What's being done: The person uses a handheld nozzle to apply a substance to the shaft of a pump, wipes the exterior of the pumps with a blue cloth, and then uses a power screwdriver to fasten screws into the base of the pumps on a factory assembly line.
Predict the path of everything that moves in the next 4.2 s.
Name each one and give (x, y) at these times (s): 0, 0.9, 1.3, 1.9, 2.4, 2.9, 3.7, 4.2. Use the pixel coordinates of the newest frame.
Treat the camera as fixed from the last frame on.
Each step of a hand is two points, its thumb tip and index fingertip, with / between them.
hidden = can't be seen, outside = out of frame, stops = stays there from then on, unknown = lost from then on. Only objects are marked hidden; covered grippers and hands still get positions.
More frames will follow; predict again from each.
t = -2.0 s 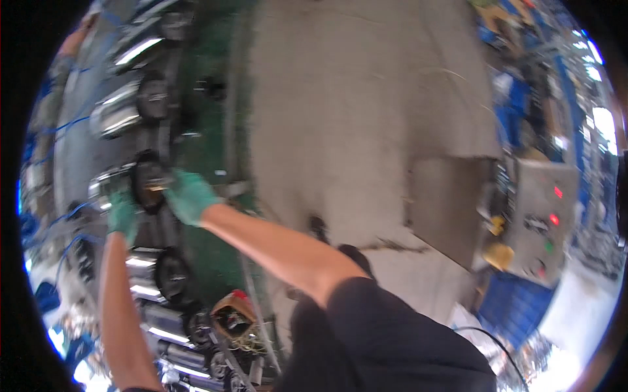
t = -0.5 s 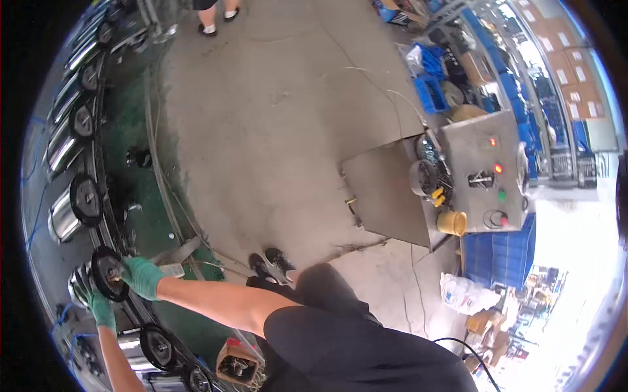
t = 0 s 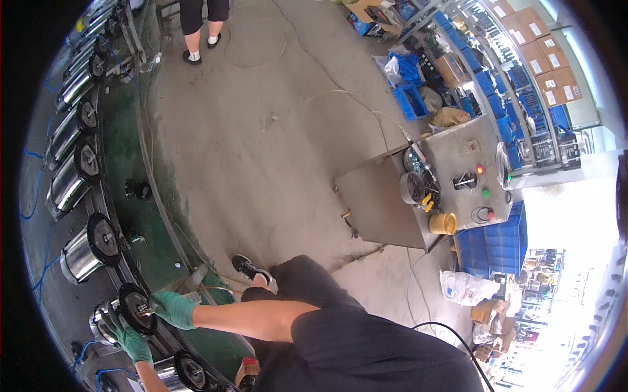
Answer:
brass-tipped handheld nozzle: (150, 311) (128, 240) (122, 234) (125, 239) (117, 235) (124, 245) (127, 246) (128, 248)
steel pump with black end cap: (90, 249) (90, 249) (100, 272) (99, 270) (94, 265) (102, 274) (101, 271) (106, 275)
left hand: (131, 316)/(112, 304) (85, 285)/(72, 277) (68, 255)/(63, 273) (67, 257)/(69, 275) (69, 283)/(80, 284) (71, 270)/(77, 293) (72, 269)/(78, 292) (78, 273)/(81, 294)
right hand: (155, 307)/(154, 302) (131, 228)/(136, 237) (123, 221)/(128, 233) (123, 227)/(131, 231) (115, 223)/(123, 231) (123, 235)/(126, 237) (126, 237)/(129, 235) (127, 241)/(131, 239)

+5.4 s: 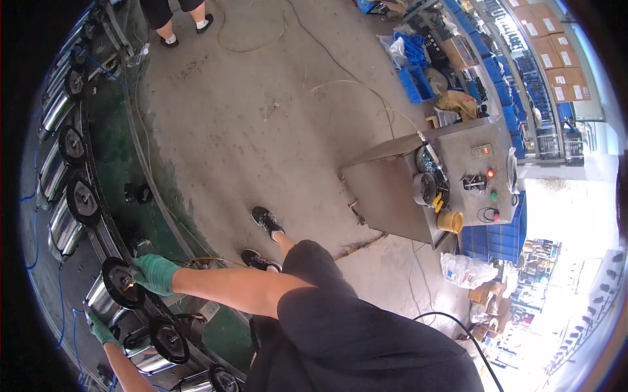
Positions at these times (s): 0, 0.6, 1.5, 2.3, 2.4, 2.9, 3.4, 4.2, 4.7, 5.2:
brass-tipped handheld nozzle: (132, 281) (131, 282) (133, 280) (141, 277) (144, 275) (155, 268) (158, 260) (203, 245) (270, 279) (392, 302)
steel pump with black end cap: (113, 292) (113, 293) (114, 291) (116, 296) (118, 295) (124, 289) (124, 285) (229, 380) stops
left hand: (87, 306)/(93, 307) (88, 307)/(95, 311) (88, 304)/(96, 307) (88, 302)/(95, 318) (89, 302)/(97, 317) (93, 293)/(99, 310) (90, 303)/(92, 316) (179, 308)/(147, 294) (263, 286)/(256, 267) (378, 312)/(388, 295)
right hand: (135, 275)/(136, 270) (135, 277)/(136, 271) (136, 275)/(138, 268) (140, 274)/(140, 264) (143, 270)/(143, 261) (152, 262)/(155, 255) (155, 252)/(160, 249) (207, 268)/(202, 246) (280, 306)/(284, 285) (396, 323)/(389, 303)

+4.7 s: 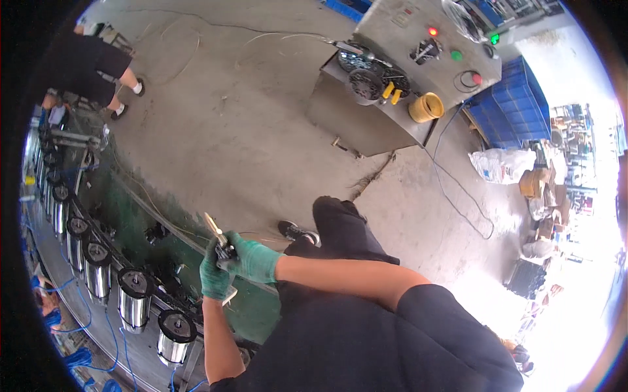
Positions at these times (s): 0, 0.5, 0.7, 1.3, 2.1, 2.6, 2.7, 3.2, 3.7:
brass-tipped handheld nozzle: (222, 244) (344, 229) (441, 198) (552, 141) (511, 44) (468, 28) (457, 31) hidden hidden
left hand: (227, 253)/(219, 239) (330, 245)/(335, 222) (416, 204)/(429, 186) (539, 147)/(541, 135) (497, 58)/(486, 45) (494, 64)/(487, 59) (493, 61)/(488, 58) (484, 55)/(479, 37) (482, 81)/(480, 68)
right hand: (223, 264)/(226, 244) (353, 255)/(340, 231) (448, 223)/(440, 206) (559, 139)/(554, 133) (507, 47)/(509, 49) (469, 30)/(462, 26) (456, 28)/(452, 26) (436, 14)/(438, 11) (476, 45)/(466, 37)

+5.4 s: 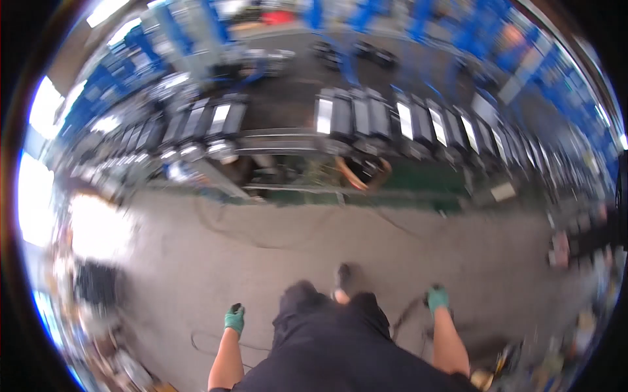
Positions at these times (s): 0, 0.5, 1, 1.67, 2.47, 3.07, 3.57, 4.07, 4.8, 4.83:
left hand: (242, 308)/(241, 305) (255, 254)/(254, 251) (253, 258)/(254, 257) (247, 254)/(248, 254) (275, 242)/(278, 240) (284, 245)/(285, 248) (261, 327)/(261, 328) (211, 326)/(213, 325) (134, 282)/(136, 282) (131, 278)/(133, 278)
right hand: (429, 290)/(427, 293) (398, 331)/(395, 332) (384, 323)/(383, 323) (373, 340)/(372, 341) (426, 262)/(426, 263) (430, 252)/(431, 254) (380, 228)/(382, 227) (224, 201)/(224, 198) (115, 178)/(116, 177) (112, 176)/(114, 175)

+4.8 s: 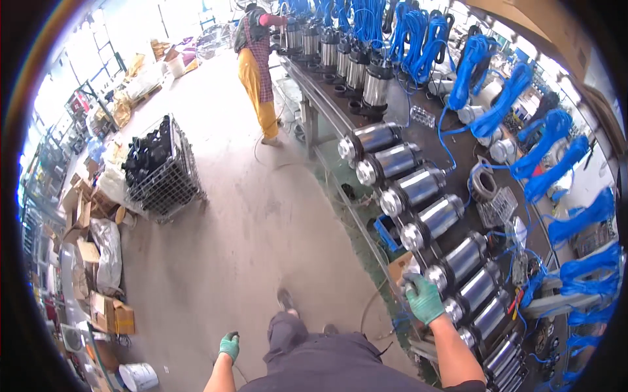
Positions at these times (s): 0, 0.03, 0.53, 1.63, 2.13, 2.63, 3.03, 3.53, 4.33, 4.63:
dark blue cloth: hidden hidden hidden (349, 55) (352, 59) (335, 13) (356, 24) (279, 289) (249, 388) outside
left hand: (238, 337)/(240, 334) (236, 326)/(238, 323) (267, 128)/(269, 126) (350, 44)/(354, 47) (356, 49)/(361, 51) outside outside (314, 261)/(323, 270) (417, 308)/(418, 308) (411, 358)/(409, 355)
right hand: (409, 290)/(407, 283) (406, 276)/(405, 270) (387, 167)/(387, 163) (377, 65)/(381, 63) (374, 64)/(380, 61) (362, 52)/(371, 49) (330, 76)/(349, 80) (306, 261)/(320, 288) outside outside

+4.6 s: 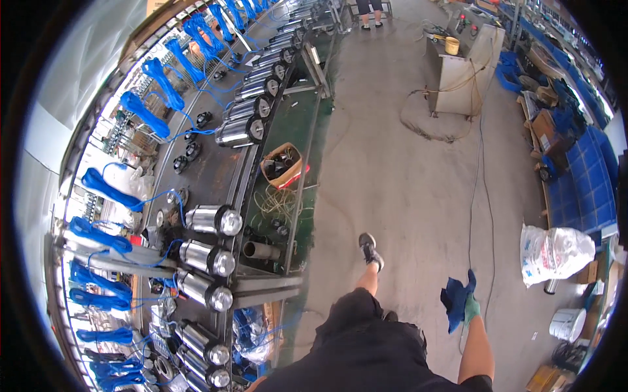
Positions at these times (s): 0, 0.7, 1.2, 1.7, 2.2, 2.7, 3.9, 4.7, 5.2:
steel pump with black end cap: hidden (258, 90) (258, 90) (284, 51) stops
dark blue cloth: (456, 299) (429, 151) (358, 70) (302, 57) (304, 55) (301, 50) (301, 60) (301, 55) (302, 54)
left hand: (282, 339)/(283, 338) (283, 114)/(284, 111) (269, 47)/(264, 37) (278, 56)/(283, 43) (282, 51)/(285, 42) stops
right hand: (467, 291)/(461, 294) (438, 145)/(435, 142) (364, 65)/(363, 66) (304, 53)/(305, 55) (304, 53)/(306, 54) (298, 48)/(299, 49) (299, 56)/(299, 59) (299, 52)/(301, 55) (301, 54)/(301, 54)

